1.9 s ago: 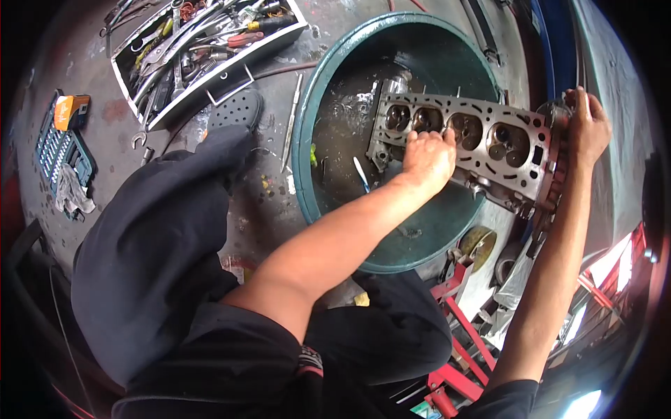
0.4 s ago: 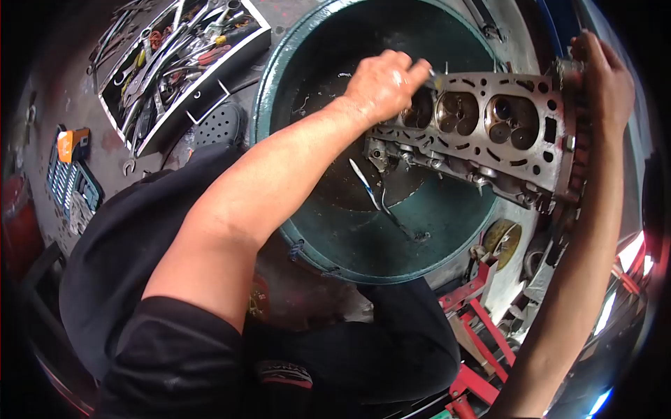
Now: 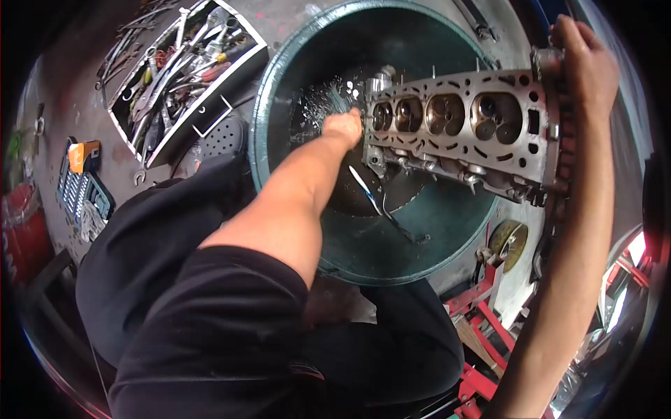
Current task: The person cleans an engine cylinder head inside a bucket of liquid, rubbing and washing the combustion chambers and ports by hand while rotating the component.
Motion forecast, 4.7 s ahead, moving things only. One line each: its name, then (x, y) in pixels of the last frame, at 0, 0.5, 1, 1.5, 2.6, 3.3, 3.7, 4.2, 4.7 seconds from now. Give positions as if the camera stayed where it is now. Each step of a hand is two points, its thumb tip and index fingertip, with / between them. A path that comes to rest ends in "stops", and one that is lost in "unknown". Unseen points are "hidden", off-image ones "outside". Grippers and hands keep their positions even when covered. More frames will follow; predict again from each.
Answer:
left hand: (351, 117)/(349, 112) (431, 140)/(439, 115) (438, 142)/(435, 124) (452, 139)/(449, 125) (438, 143)/(434, 134) (409, 154)/(423, 136) (351, 83)/(348, 79) (433, 113)/(436, 103) (435, 123)/(448, 98)
right hand: (559, 22)/(561, 27) (565, 22)/(562, 30) (568, 30)/(564, 37) (568, 29)/(564, 35) (565, 23)/(563, 32) (559, 13)/(558, 20) (555, 10)/(554, 17) (558, 16)/(556, 23) (571, 35)/(564, 39)

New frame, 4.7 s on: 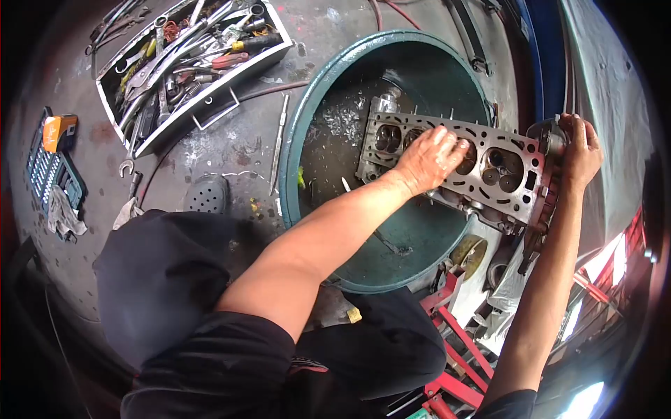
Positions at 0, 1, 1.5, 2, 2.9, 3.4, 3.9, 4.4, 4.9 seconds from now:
left hand: (444, 159)/(460, 141) (348, 107)/(342, 102) (456, 156)/(459, 142) (451, 179)/(468, 163) (474, 159)/(471, 145) (462, 156)/(464, 151) (464, 154)/(466, 154) (435, 147)/(437, 146) (446, 177)/(456, 160)

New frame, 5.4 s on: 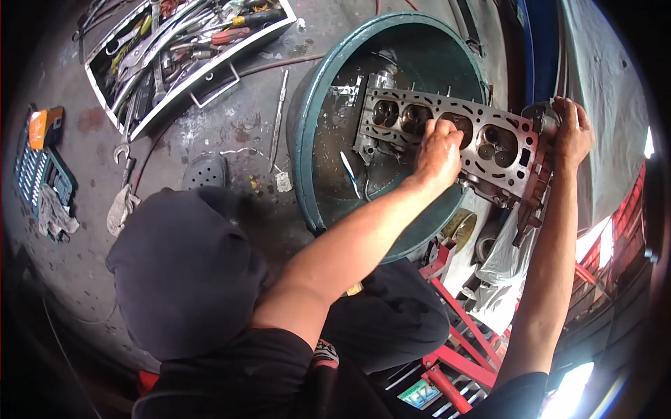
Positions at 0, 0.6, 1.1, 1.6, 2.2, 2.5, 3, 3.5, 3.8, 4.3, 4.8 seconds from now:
left hand: (448, 149)/(462, 133) (452, 155)/(461, 141) (444, 149)/(444, 135) (350, 74)/(346, 68) (406, 144)/(412, 124) (417, 147)/(415, 129) (409, 146)/(412, 129) (403, 146)/(409, 121) (412, 146)/(420, 124) stops
right hand: (568, 101)/(561, 99) (568, 100)/(560, 98) (568, 100)/(561, 98) (563, 87)/(559, 85) (565, 91)/(560, 89) (565, 91)/(560, 90) (565, 94)/(561, 93) stops

